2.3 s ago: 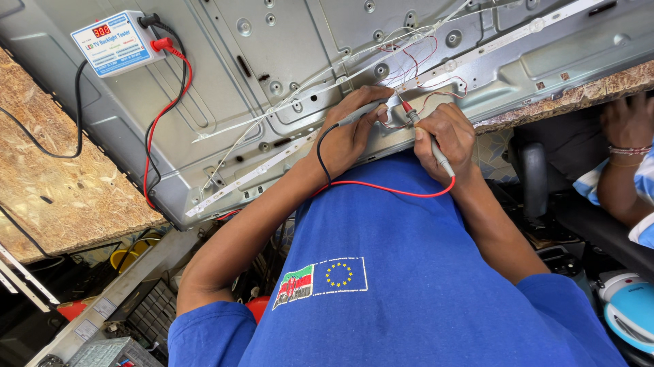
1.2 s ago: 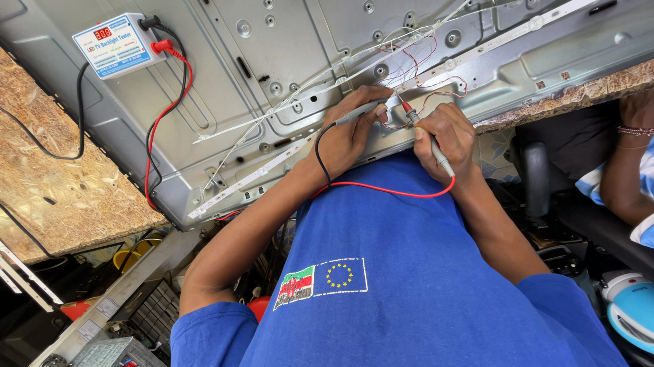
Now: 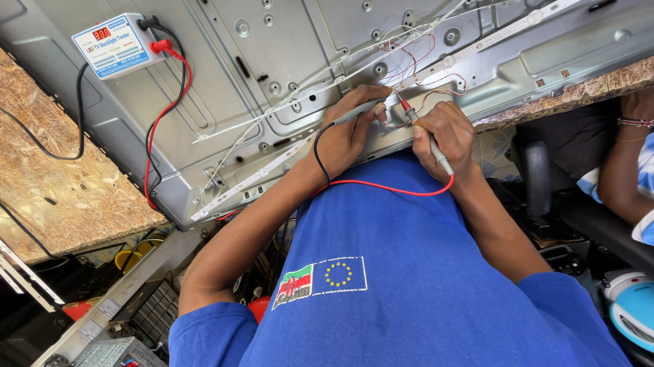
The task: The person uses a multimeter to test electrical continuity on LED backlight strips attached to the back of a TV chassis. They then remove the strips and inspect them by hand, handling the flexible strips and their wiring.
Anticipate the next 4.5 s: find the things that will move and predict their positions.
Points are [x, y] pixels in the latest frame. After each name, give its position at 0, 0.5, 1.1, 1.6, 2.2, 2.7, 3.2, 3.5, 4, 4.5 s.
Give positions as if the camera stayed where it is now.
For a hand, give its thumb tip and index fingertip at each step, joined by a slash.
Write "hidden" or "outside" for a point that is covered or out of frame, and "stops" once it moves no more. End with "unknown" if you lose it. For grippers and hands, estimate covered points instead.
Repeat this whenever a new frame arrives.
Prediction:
red test probe: [427, 138] [430, 136] [436, 140] [448, 145] [395, 175] [368, 169] [355, 167] [266, 180] [353, 151] [356, 128]
black test probe: [357, 111] [355, 111] [342, 117] [347, 148] [366, 160] [398, 146] [400, 160] [478, 144] [463, 154] [444, 100]
left hand: [381, 103]/[392, 89] [380, 104]/[391, 90] [370, 111]/[382, 95] [376, 133]/[389, 113] [385, 146]/[394, 111] [352, 184]/[373, 167] [344, 166]/[357, 149] [293, 164]/[288, 160] [371, 149]/[380, 139] [371, 129]/[383, 115]
right hand: [418, 128]/[414, 124] [420, 128]/[417, 124] [428, 135]/[424, 124] [435, 142]/[439, 123] [374, 185]/[359, 184] [370, 181]/[365, 176] [372, 192]/[346, 182] [433, 171]/[426, 168] [425, 172]/[454, 164] [429, 110]/[445, 82]

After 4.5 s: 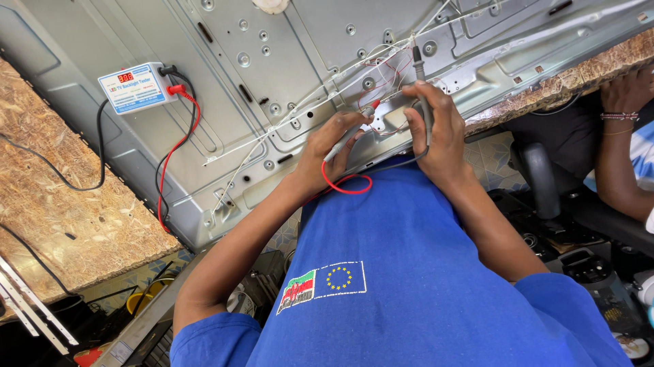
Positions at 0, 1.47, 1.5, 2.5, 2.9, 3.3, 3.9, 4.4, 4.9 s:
black test probe: [424, 100] [423, 134] [423, 134] [412, 135] stops
left hand: [361, 132]/[370, 118] [358, 124]/[358, 110] [358, 125]/[358, 110] [364, 123]/[364, 110] stops
right hand: [412, 111]/[422, 84] [405, 130]/[412, 119] [405, 132]/[412, 121] [394, 134]/[395, 127] [393, 132]/[395, 126] stops

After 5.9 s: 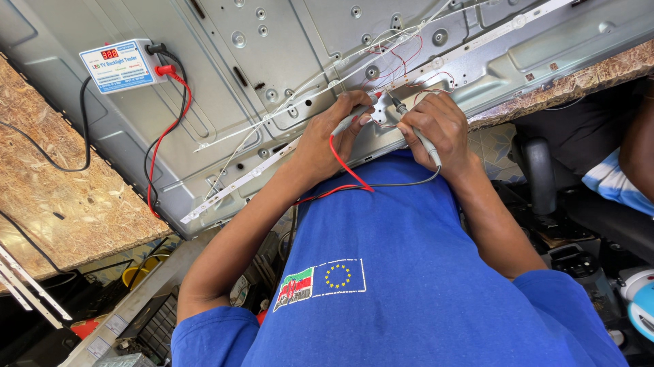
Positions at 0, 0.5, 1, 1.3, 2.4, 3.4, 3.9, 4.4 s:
red test probe: [352, 117] [351, 118] [350, 118] [351, 118] [358, 131] [396, 164] [397, 167] [515, 148]
black test probe: [418, 131] [419, 132] [419, 132] [419, 132] [435, 139] [390, 166] [381, 166] [218, 165]
left hand: [368, 116]/[370, 102] [367, 116]/[370, 101] [368, 115]/[370, 102] [368, 115]/[369, 102] [373, 132]/[378, 118] [365, 161]/[386, 141] [371, 153]/[385, 136] [227, 142]/[209, 142]
right hand: [398, 126]/[400, 120] [398, 127]/[399, 121] [397, 127]/[398, 121] [398, 127]/[400, 121] [420, 126]/[427, 116] [383, 159]/[375, 143] [383, 162]/[372, 156] [487, 133]/[506, 144]

